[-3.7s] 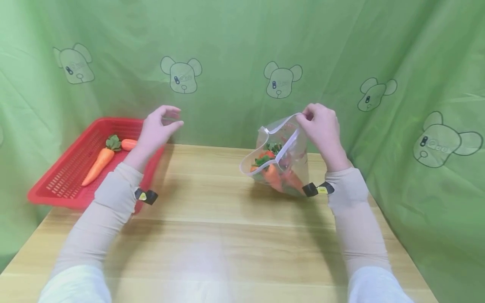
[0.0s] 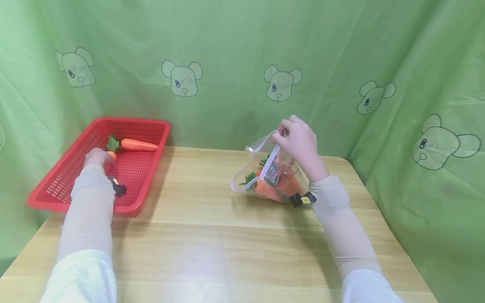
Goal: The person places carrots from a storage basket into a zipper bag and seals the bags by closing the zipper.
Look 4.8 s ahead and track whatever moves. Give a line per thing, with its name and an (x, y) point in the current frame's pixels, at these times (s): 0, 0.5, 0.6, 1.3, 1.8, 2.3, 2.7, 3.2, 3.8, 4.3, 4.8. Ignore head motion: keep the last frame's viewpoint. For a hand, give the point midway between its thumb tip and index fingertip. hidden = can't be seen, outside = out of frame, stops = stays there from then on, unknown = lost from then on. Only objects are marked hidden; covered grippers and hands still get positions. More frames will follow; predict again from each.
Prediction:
orange carrot with green leaves: hidden hidden hidden (112, 151) (117, 140) (126, 123) (144, 113) (177, 111) (207, 121) (231, 135) (245, 142)

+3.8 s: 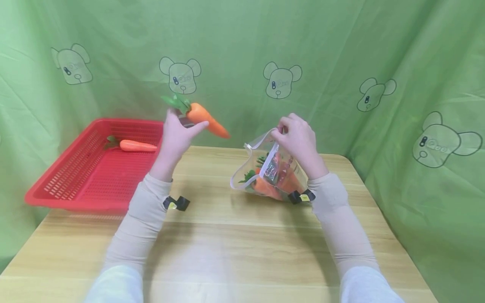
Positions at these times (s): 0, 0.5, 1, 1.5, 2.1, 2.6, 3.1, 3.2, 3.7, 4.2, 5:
orange carrot with green leaves: (205, 119) (229, 133) (244, 140) (265, 155) (266, 160) (258, 166) (267, 173) stops
left hand: (210, 112) (233, 129) (249, 138) (265, 149) (265, 153) (255, 156) (265, 157) (261, 154) (247, 149) (228, 138) (191, 114)

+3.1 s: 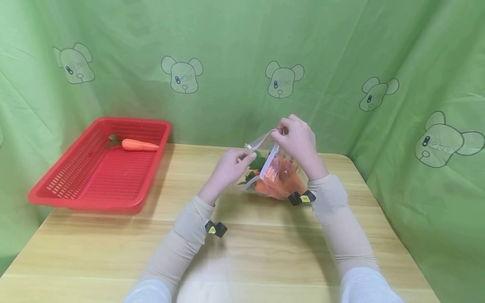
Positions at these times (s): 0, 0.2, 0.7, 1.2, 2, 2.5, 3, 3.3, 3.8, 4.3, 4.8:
left hand: (267, 156) (263, 153) (249, 148) (230, 137) (193, 113) (174, 105) (159, 117) (155, 131) (151, 144) (146, 148) (147, 156)

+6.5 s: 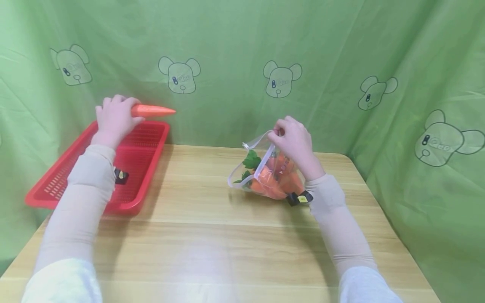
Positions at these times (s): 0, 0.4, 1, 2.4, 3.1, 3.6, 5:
orange carrot with green leaves: (148, 110) (168, 108) (207, 122) (246, 149) (263, 154) (266, 156) hidden
clear zipper bag of carrots: (270, 172) (269, 172) (270, 172) (269, 172) (269, 171) (270, 171) (261, 164)
left hand: (155, 111) (174, 109) (211, 121) (250, 138) (254, 141) (253, 133) (252, 143)
right hand: (286, 136) (286, 136) (285, 137) (284, 137) (285, 137) (287, 136) (293, 121)

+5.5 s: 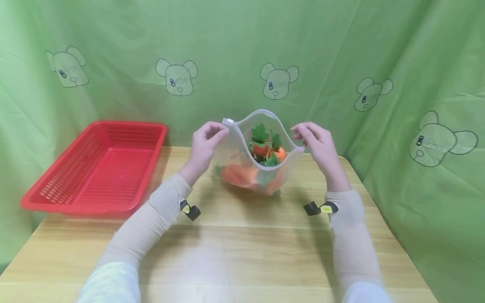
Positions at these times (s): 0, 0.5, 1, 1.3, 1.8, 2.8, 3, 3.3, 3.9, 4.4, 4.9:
clear zipper bag of carrots: (256, 157) (247, 158) (246, 158) (245, 159) (246, 160) (250, 153) (249, 154) (255, 156) stops
left hand: (239, 130) (230, 130) (228, 134) (228, 137) (223, 138) (223, 144) (221, 148) (223, 153) (240, 160) stops
right hand: (306, 129) (312, 139) (299, 144) (295, 147) (300, 145) (302, 145) (302, 147) (303, 149) (301, 150) stops

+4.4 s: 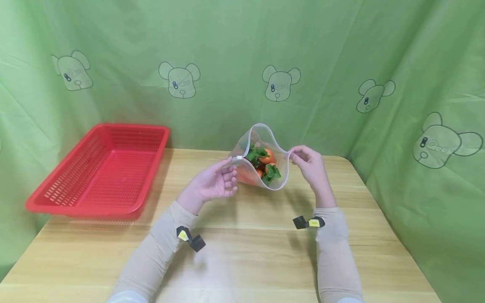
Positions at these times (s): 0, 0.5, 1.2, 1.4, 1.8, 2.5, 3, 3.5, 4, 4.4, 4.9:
clear zipper bag of carrots: (258, 158) (256, 158) (250, 161) (250, 161) (250, 160) (249, 171) (249, 174) (250, 174) (252, 173) (251, 169) hidden
left hand: (245, 163) (242, 162) (238, 159) (237, 161) (236, 162) (236, 174) (236, 181) (237, 183) (233, 179) (224, 170) unknown
right hand: (301, 153) (300, 154) (303, 150) (289, 155) (255, 168) (242, 178) (241, 180) (244, 180) (248, 178) (257, 171) unknown

